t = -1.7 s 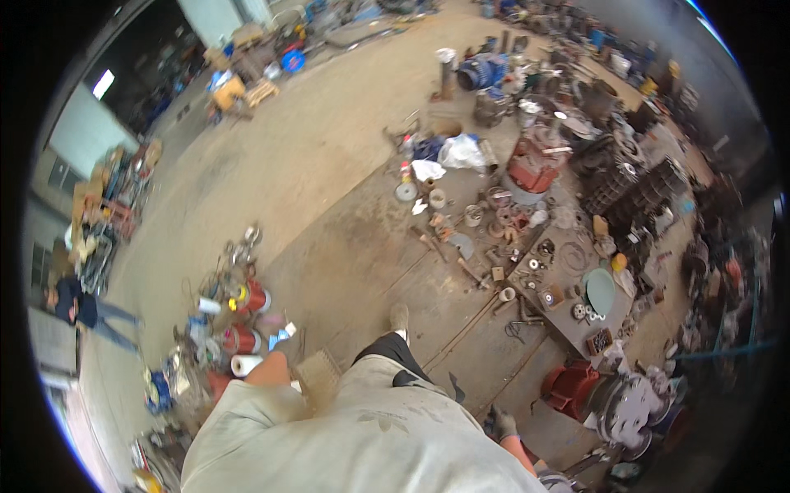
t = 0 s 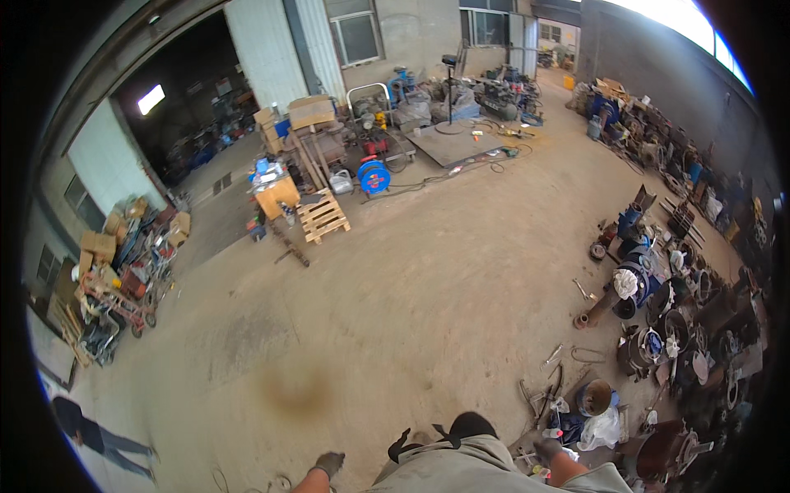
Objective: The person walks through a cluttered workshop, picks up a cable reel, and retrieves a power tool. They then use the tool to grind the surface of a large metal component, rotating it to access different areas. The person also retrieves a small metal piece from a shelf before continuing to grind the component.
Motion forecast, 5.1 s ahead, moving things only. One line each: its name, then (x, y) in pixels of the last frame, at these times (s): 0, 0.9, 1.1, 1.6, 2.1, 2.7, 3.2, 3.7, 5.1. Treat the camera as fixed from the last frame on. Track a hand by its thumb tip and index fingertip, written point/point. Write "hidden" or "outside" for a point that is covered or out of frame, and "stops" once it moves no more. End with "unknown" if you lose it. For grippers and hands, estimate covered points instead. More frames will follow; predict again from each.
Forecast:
blue cable reel with red handle: (373, 177) (373, 177) (373, 177) (373, 177) (376, 176) (377, 167) (388, 131) (393, 156) (397, 169)
left hand: (345, 460)/(342, 461) (322, 319)/(317, 326) (327, 256)/(321, 265) (356, 170)/(347, 174) (370, 175)/(366, 169) (375, 163)/(372, 166) (376, 113)/(373, 115) (395, 126)/(391, 128) (402, 138)/(397, 140)
right hand: (533, 446)/(534, 445) (451, 180)/(451, 182) (451, 231)/(454, 237) (424, 219)/(425, 224) (382, 160)/(404, 167) (380, 166)/(387, 172) (401, 153)/(410, 154) (398, 183)/(398, 189) (404, 193)/(399, 203)

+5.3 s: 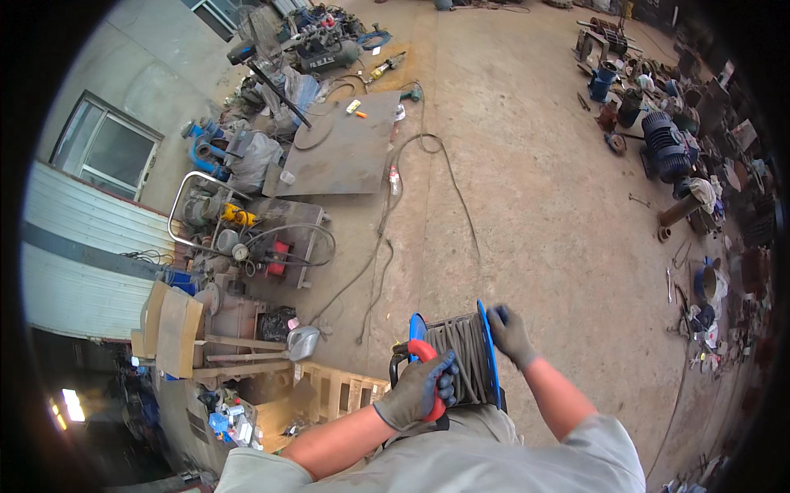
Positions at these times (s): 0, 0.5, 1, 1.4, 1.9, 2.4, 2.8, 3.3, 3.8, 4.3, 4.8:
blue cable reel with red handle: (459, 360) (469, 425) (519, 434) (560, 449) (540, 443) (536, 453) (543, 461) (575, 451) (621, 445) (671, 428) (703, 436)
left hand: (450, 353)/(450, 372) (465, 429)/(469, 443) (523, 461)/(526, 471) (556, 454)/(559, 464) (549, 466)/(555, 473) (542, 467)/(547, 475) (518, 456)/(526, 465) (570, 444)/(559, 453) (630, 437)/(628, 425) (681, 416)/(681, 416) (706, 430)/(706, 426)
right hand: (489, 314)/(490, 320) (515, 413)/(517, 419) (533, 386)/(535, 390) (573, 395)/(572, 398) (558, 411)/(559, 414) (525, 366)/(528, 372) (565, 378)/(565, 381) outside outside outside outside

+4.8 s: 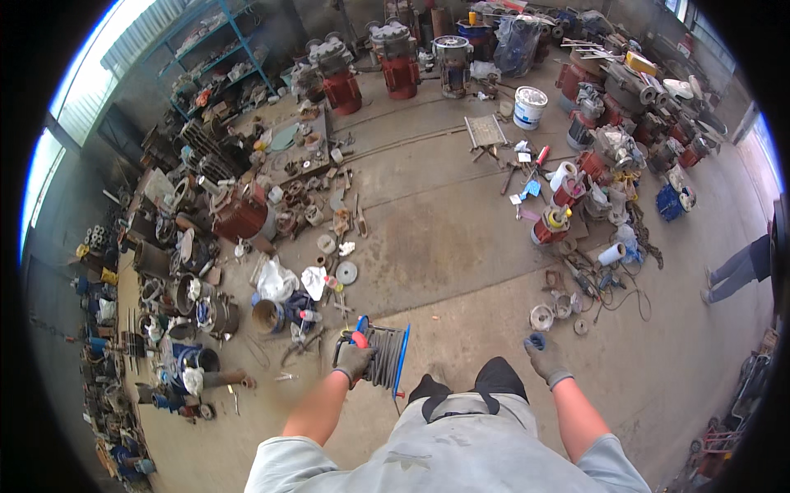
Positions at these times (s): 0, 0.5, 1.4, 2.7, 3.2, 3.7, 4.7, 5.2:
blue cable reel with red handle: (383, 356) (408, 218) (398, 162) (382, 178) (382, 178) hidden hidden hidden
left hand: (374, 351)/(370, 354) (391, 223)/(392, 230) (393, 164)/(394, 167) (375, 253)/(379, 256) (500, 339)/(510, 339) (546, 321)/(549, 323) (476, 426)/(481, 413) outside
right hand: (522, 344)/(532, 336) (428, 208)/(441, 186) (480, 155)/(485, 161) (566, 211)/(566, 220) (443, 146)/(442, 153) (381, 271)/(385, 270) (307, 457)/(311, 453) (326, 440)/(322, 436)

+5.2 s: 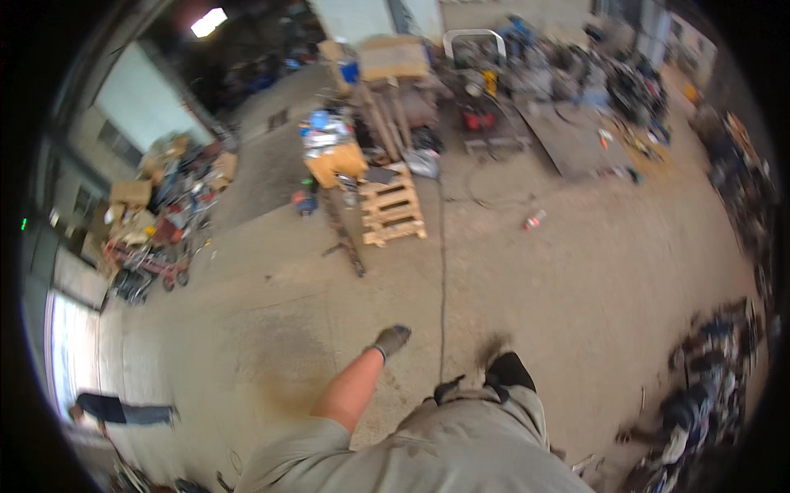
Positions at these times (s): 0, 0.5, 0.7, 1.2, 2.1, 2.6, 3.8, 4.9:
black power cord with plug: (533, 198) (533, 198) (533, 198) (533, 198) (533, 198) (533, 198) (540, 180) (645, 275)
left hand: (410, 338)/(405, 337) (398, 320)/(394, 329) (398, 303)/(395, 312) (440, 168)/(441, 173) (434, 193)/(424, 192) (452, 209)/(449, 206) (499, 173)/(504, 182) (590, 152)/(594, 159)
right hand: (536, 448)/(540, 447) (561, 291)/(560, 299) (569, 224)/(566, 233) (556, 240)/(569, 250) (546, 230)/(550, 234) (497, 230)/(495, 237) (539, 193)/(527, 188) (690, 281)/(690, 265)

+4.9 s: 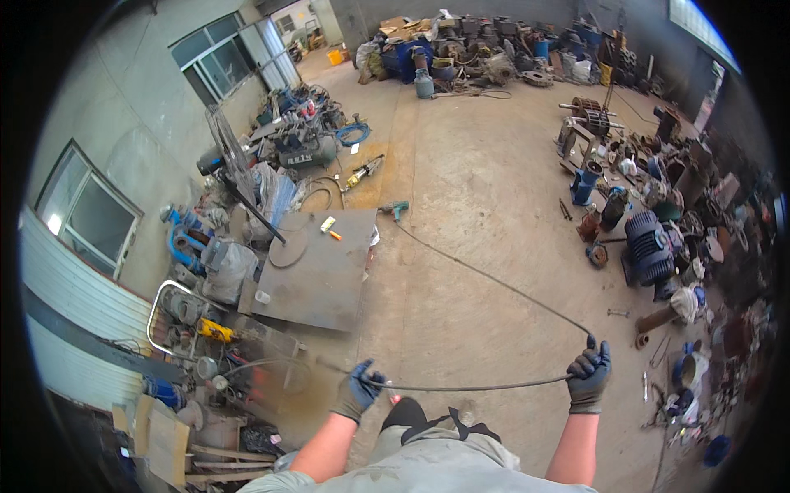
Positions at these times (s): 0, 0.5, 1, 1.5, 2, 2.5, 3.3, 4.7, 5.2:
teal corded impact wrench: (395, 210) (395, 210) (395, 210) (395, 210) (395, 210) (395, 211) (408, 142) (555, 400) hidden
black power cord with plug: (549, 380) (594, 251) (522, 225) (485, 159) (454, 171) (456, 182) (466, 152) (477, 412) (565, 464)
left hand: (360, 364)/(371, 361) (416, 267)/(427, 267) (480, 167)/(479, 171) (437, 183)/(427, 191) (412, 223)/(414, 233) (408, 223)/(409, 232) (423, 173)/(413, 178) (551, 379)/(548, 404) (714, 416)/(717, 421)
right hand: (604, 343)/(591, 336) (629, 190)/(616, 181) (505, 157)/(505, 164) (491, 159)/(498, 159) (502, 186)/(501, 189) (505, 186)/(510, 188) (478, 138)/(481, 144) (432, 479)/(444, 467) outside

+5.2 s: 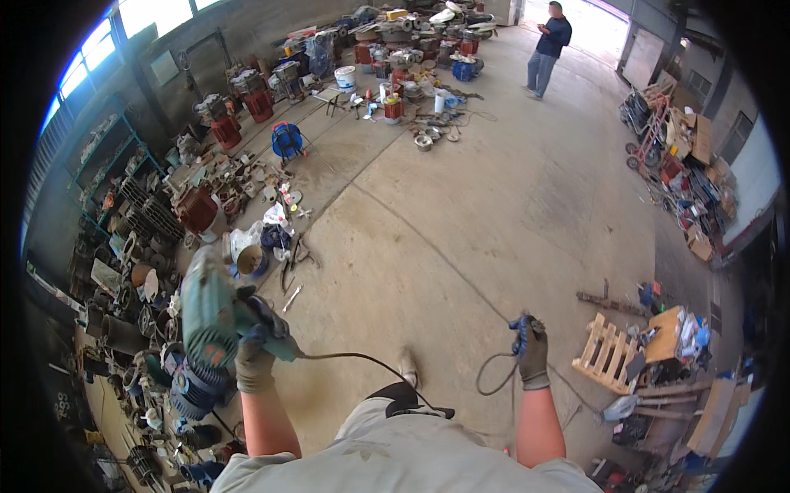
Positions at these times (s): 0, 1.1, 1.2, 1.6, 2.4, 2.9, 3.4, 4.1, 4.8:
teal corded impact wrench: (220, 314) (309, 89) (308, 88) (290, 69) (256, 63) (249, 77) (245, 85) (280, 128) (279, 140)
black power cord with plug: (426, 401) (351, 87) (349, 83) (337, 73) (299, 81) (291, 77) (291, 75) (289, 119) (293, 126)
left hand: (257, 332)/(255, 295) (327, 98)/(325, 96) (325, 95)/(322, 94) (302, 76)/(303, 75) (271, 59)/(267, 61) (261, 70)/(258, 73) (257, 70)/(250, 79) (282, 114)/(282, 122) (280, 127)/(276, 136)
right hand: (526, 315)/(514, 326) (343, 81)/(338, 87) (342, 76)/(338, 84) (370, 53)/(368, 56) (349, 51)/(350, 54) (317, 53)/(321, 56) (290, 67)/(294, 66) (288, 129)/(290, 131) (290, 148)/(290, 152)

